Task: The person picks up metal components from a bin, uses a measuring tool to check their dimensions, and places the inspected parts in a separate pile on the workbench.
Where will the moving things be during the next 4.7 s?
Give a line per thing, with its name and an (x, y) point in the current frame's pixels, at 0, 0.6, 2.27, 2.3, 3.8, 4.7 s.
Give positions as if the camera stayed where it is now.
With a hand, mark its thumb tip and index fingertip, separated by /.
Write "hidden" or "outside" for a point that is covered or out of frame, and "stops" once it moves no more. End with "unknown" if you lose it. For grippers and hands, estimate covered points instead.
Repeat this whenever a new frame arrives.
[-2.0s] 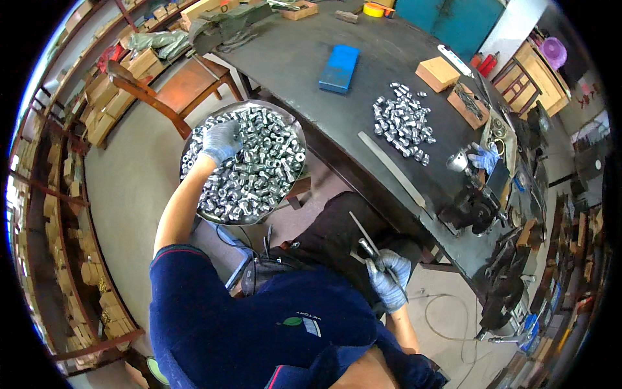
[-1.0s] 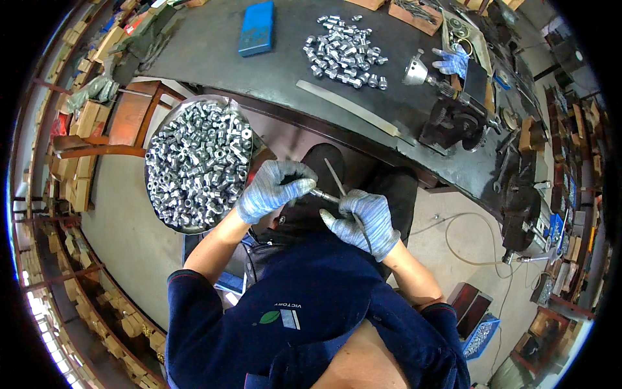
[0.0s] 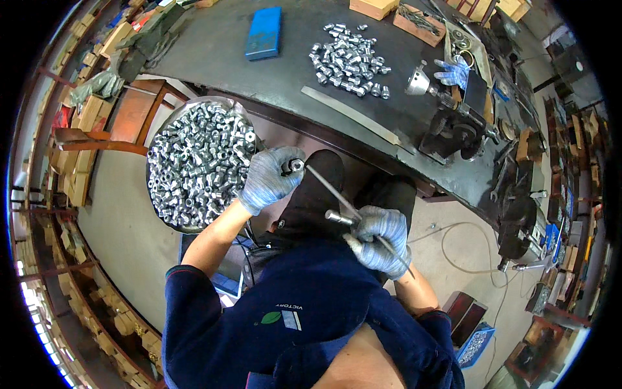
thin round metal file: (363, 218) (344, 204) (359, 208) (358, 208) (366, 201) (356, 202)
steel plug gauge: (343, 220) (321, 192) (347, 205) (345, 205) (344, 194) (331, 195)
silver metal fitting: (294, 166) (319, 162) hidden hidden hidden hidden
silver metal fitting: hidden hidden (178, 158) (177, 159) (298, 171) (321, 152)
left hand: (303, 172)/(303, 159) (320, 163)/(322, 153) (181, 164)/(180, 157) (181, 163)/(179, 156) (307, 178)/(309, 169) (320, 152)/(322, 146)
right hand: (340, 239)/(364, 239) (319, 206)/(338, 212) (344, 215)/(358, 222) (343, 216)/(357, 223) (337, 211)/(358, 215) (328, 209)/(344, 212)

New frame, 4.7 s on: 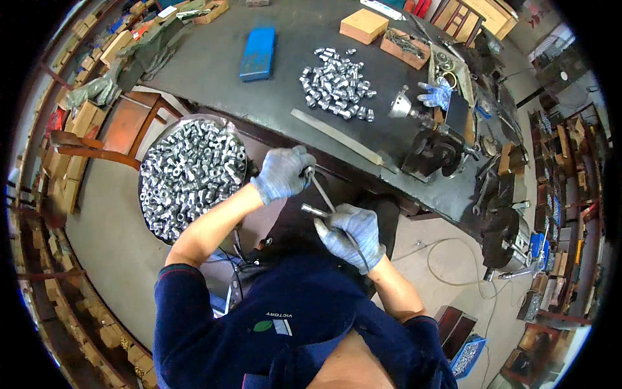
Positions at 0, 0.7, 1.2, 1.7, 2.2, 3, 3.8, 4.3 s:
thin round metal file: (341, 219) (355, 219) (349, 221) (352, 228) (344, 227) (345, 225) (344, 224) (348, 227)
steel plug gauge: (318, 212) (341, 217) (337, 219) (339, 224) (327, 224) (324, 216) (327, 215) (329, 223)
silver metal fitting: (308, 172) (304, 72) hidden hidden hidden hidden hidden hidden
silver metal fitting: hidden hidden hidden (188, 153) (269, 186) (308, 206) (312, 206) (313, 213)
left hand: (308, 173)/(309, 166) (304, 75)/(303, 67) (171, 165)/(166, 159) (194, 153)/(186, 152) (262, 187)/(274, 180) (315, 219)/(317, 199) (317, 211)/(320, 206) (314, 218)/(321, 206)
right hand: (315, 225)/(330, 228) (340, 228)/(353, 235) (336, 230)/(348, 234) (338, 233)/(351, 240) (325, 237)/(343, 241) (319, 236)/(338, 237) (321, 229)/(335, 230) (327, 223)/(331, 238)

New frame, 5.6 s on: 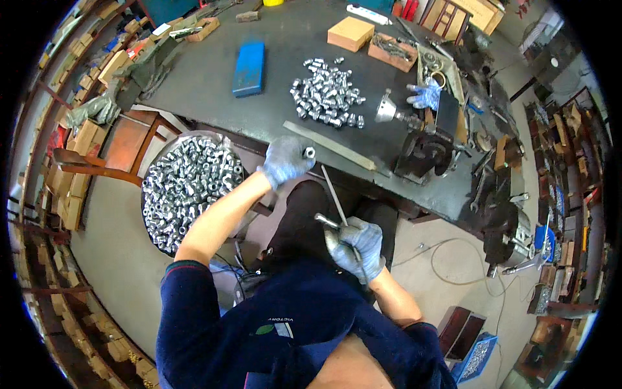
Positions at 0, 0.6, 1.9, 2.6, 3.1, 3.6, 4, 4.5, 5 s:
thin round metal file: (346, 223) (358, 230) (350, 230) (336, 232) (339, 243) (339, 243) (347, 239) (332, 255) (312, 242)
steel plug gauge: (329, 223) (346, 227) (343, 227) (319, 229) (316, 232) (320, 234) (327, 233) (307, 254) (287, 240)
silver metal fitting: (308, 153) (299, 90) hidden hidden hidden hidden hidden hidden hidden
silver metal fitting: hidden hidden hidden hidden (292, 221) (307, 226) (286, 208) (283, 210) (277, 198)
left hand: (312, 159)/(310, 150) (302, 93)/(301, 83) (159, 184)/(153, 172) (197, 170)/(198, 161) (297, 232)/(301, 216) (305, 238)/(310, 218) (296, 212)/(296, 206) (287, 210)/(289, 202) (280, 201)/(280, 195)
right hand: (324, 236)/(338, 242) (344, 236)/(354, 246) (338, 239)/(352, 246) (319, 241)/(329, 246) (314, 252)/(332, 254) (313, 252)/(329, 252) (322, 250)/(342, 253) (308, 276)/(329, 271) (286, 255)/(300, 250)

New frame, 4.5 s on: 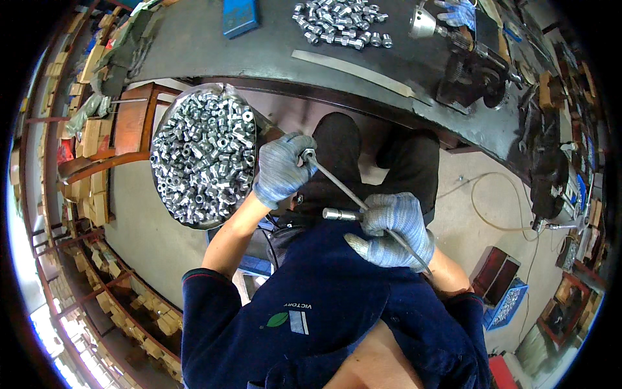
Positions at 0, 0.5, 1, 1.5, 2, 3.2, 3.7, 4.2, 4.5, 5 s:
thin round metal file: (373, 213) (347, 196) (349, 198) (352, 170) (396, 170) (384, 177) (387, 180) (376, 177) (369, 175) (370, 172)
steel plug gauge: (342, 215) (316, 196) (318, 202) (324, 161) (379, 163) (368, 174) (367, 175) (348, 173) (337, 167) (345, 164)
silver metal fitting: (308, 156) (298, 142) (286, 136) (321, 129) hidden hidden hidden hidden hidden hidden
silver metal fitting: hidden hidden hidden hidden hidden hidden (186, 119) (307, 156) (312, 159) (328, 157)
left hand: (312, 155)/(314, 145) (303, 145)/(301, 137) (294, 138)/(294, 128) (323, 130)/(325, 120) (336, 3)/outside (191, 123)/(184, 117) (191, 117)/(185, 111) (291, 146)/(317, 148) (311, 156)/(323, 149) (328, 165)/(334, 145)
right hand: (346, 242)/(371, 234) (317, 217)/(333, 205) (322, 225)/(342, 216) (325, 178)/(337, 174) (376, 175)/(389, 184) (369, 185)/(383, 191) (366, 190)/(381, 193) (348, 193)/(372, 193) (342, 189)/(366, 190) (341, 187)/(363, 185)

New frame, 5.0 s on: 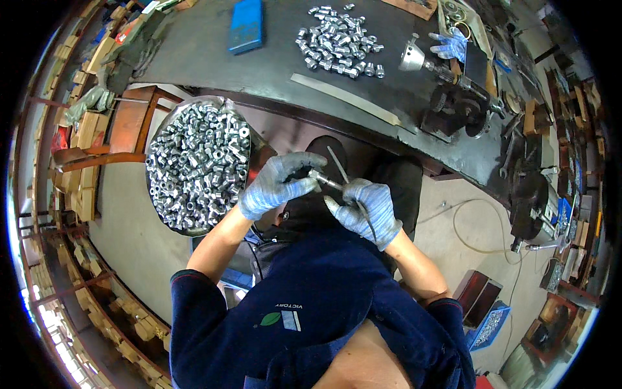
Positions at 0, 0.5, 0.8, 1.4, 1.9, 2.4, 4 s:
thin round metal file: (354, 193) (358, 213) (353, 217) (382, 197) (382, 200) (366, 199) (359, 184)
steel plug gauge: (331, 184) (334, 214) (325, 215) (360, 190) (369, 196) (351, 196) (335, 175)
silver metal fitting: (316, 176) (294, 163) (299, 167) (321, 88) hidden hidden hidden
left hand: (316, 184)/(322, 166) (301, 166)/(300, 155) (303, 168)/(305, 158) (328, 94)/(323, 84) (279, 67)/(277, 51) (207, 126)/(196, 126) (310, 167)/(312, 157)
right hand: (326, 204)/(346, 204) (334, 236)/(358, 233) (325, 236)/(347, 235) (355, 205)/(369, 211) (368, 206)/(380, 217) (351, 208)/(366, 215) (332, 195)/(350, 197)

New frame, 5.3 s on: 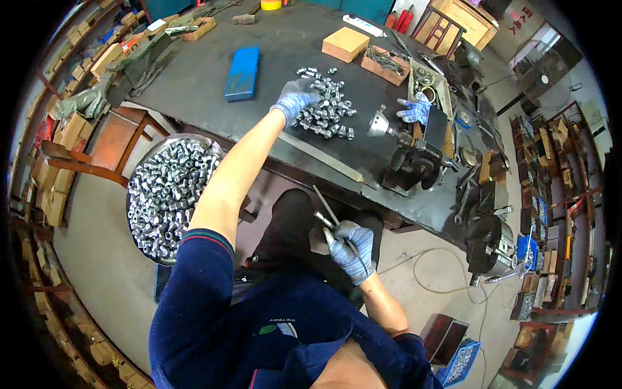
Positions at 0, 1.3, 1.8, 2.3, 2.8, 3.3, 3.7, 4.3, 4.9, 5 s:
thin round metal file: (343, 229) (337, 234) (336, 237) (333, 238) (326, 241) (337, 239) (318, 243) (340, 235) (351, 241) (348, 239)
steel plug gauge: (327, 222) (324, 229) (323, 231) (311, 229) (307, 233) (317, 233) (294, 241) (323, 229) (342, 236) (338, 234)
silver metal fitting: hidden (153, 175) (163, 168) (283, 216) (289, 225) (274, 203) (272, 205) (312, 106) hidden hidden
left hand: (318, 98)/(319, 84) (156, 180)/(153, 171) (169, 174)/(168, 162) (275, 205)/(287, 209) (295, 224)/(298, 217) (282, 210)/(281, 200) (279, 208)/(278, 200) (315, 114)/(312, 100) (184, 159)/(186, 148) (159, 169)/(158, 159)
right hand: (323, 233)/(332, 239) (324, 239)/(333, 245) (322, 243)/(332, 248) (309, 245)/(328, 250) (302, 249)/(320, 250) (311, 250)/(332, 254) (293, 256)/(311, 259) (321, 242)/(334, 248) (339, 245)/(350, 253) (336, 243)/(347, 250)

